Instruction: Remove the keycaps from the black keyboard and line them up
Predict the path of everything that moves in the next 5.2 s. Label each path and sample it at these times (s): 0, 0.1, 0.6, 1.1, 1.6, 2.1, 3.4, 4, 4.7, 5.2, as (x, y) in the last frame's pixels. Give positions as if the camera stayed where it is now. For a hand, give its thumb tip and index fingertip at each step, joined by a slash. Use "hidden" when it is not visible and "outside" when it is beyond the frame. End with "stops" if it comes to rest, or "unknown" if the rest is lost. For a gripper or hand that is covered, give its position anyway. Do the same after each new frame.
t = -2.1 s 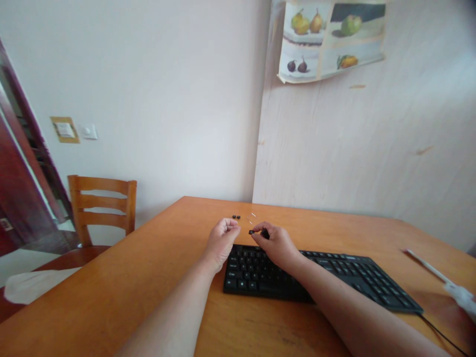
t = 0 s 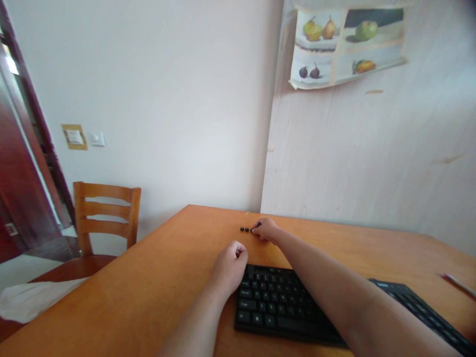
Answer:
wire keycap puller with black handle: (258, 225) (258, 225) (259, 225) (259, 224) (272, 216) (288, 245) (279, 252) (277, 252) (282, 249) (289, 245)
left hand: (246, 253)/(247, 256) (245, 253)/(247, 256) (245, 253)/(247, 256) (245, 253)/(246, 256) (245, 252)/(246, 254) (247, 253)/(247, 256) (248, 254)/(248, 256) (248, 255)/(249, 257) (258, 260)/(259, 264) (260, 260)/(262, 261)
right hand: (252, 233)/(253, 230) (251, 233)/(253, 230) (251, 233)/(253, 231) (249, 231)/(254, 230) (270, 217)/(269, 222) (285, 233)/(284, 246) (270, 253)/(276, 263) (269, 255)/(276, 265) (274, 254)/(279, 265) (276, 244)/(280, 253)

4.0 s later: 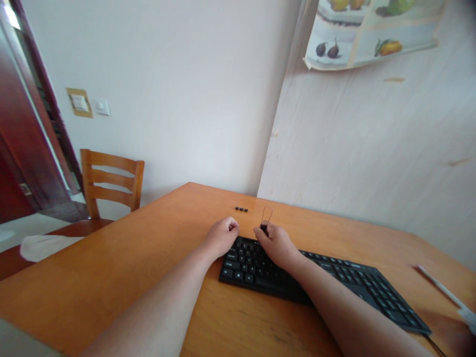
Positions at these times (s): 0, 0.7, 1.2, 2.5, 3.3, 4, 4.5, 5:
wire keycap puller with black handle: (264, 228) (270, 227) (276, 223) (271, 224) (264, 234) (278, 222) (267, 210) (259, 208)
black keycap: hidden (261, 244) (260, 235) (253, 229) (253, 228) (263, 217) (256, 210) (250, 209)
left hand: (238, 229)/(239, 231) (246, 234)/(247, 238) (248, 234)/(250, 235) (252, 229)/(252, 226) (250, 225)/(252, 226) (239, 224)/(240, 227) stops
right hand: (256, 230)/(261, 239) (261, 230)/(264, 239) (265, 221)/(267, 229) (263, 221)/(257, 216) (254, 234)/(253, 230) (267, 222)/(266, 223) (260, 214)/(260, 215) (255, 213)/(254, 213)

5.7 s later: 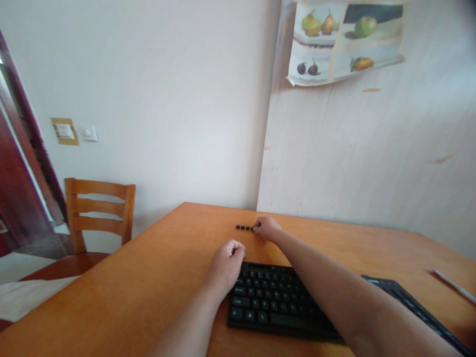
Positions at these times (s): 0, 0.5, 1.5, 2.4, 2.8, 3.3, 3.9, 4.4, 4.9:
wire keycap puller with black handle: (259, 224) (259, 224) (260, 223) (289, 246) (288, 249) (282, 252) (276, 253) (278, 252) (285, 250)
right hand: (255, 231)/(256, 230) (255, 231)/(255, 230) (256, 228)/(256, 228) (275, 246)/(280, 254) (273, 250)/(283, 260) (270, 253)/(278, 264) (268, 256)/(274, 264) (270, 255)/(275, 263) (273, 254)/(279, 263)

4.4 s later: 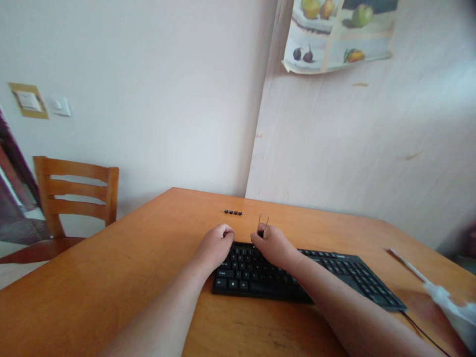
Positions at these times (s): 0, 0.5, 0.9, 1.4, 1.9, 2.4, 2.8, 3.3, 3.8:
wire keycap puller with black handle: (261, 233) (267, 231) (270, 230) (271, 231) (272, 230) (273, 230) (266, 232) (265, 232) (269, 229)

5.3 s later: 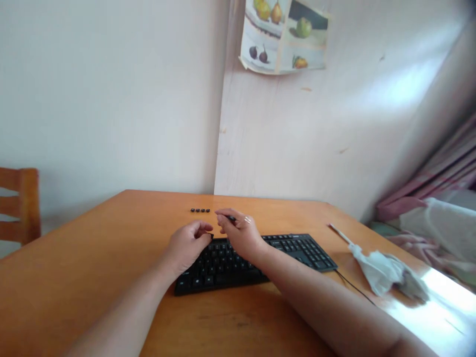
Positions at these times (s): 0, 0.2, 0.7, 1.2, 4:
wire keycap puller with black handle: (231, 219) (232, 221) (249, 252) (250, 257) (236, 208)
black keycap: (210, 236) (213, 235) (234, 250) (235, 251) (224, 210)
left hand: (213, 234)/(212, 230) (216, 234)/(215, 231) (237, 248)/(233, 237) (236, 250)/(235, 241) (173, 195)/(176, 200)
right hand: (219, 218)/(215, 216) (223, 220)/(216, 217) (238, 259)/(235, 244) (238, 261)/(235, 252) (228, 213)/(228, 212)

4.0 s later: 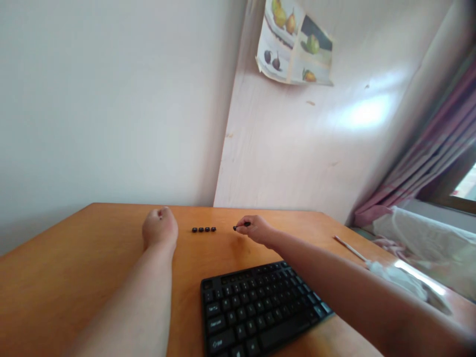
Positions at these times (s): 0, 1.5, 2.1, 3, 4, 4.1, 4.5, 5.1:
wire keycap puller with black handle: (247, 224) (230, 224) (231, 224) (272, 228) (275, 250) (274, 251) (271, 253) (267, 258)
black keycap: (235, 228) (219, 229) stops
right hand: (238, 231)/(238, 230) (223, 231)/(221, 230) (222, 231)/(221, 229) (260, 230)/(256, 231) (258, 251)/(266, 262) (258, 251)/(266, 263) (257, 253)/(266, 264) (254, 259)/(262, 269)

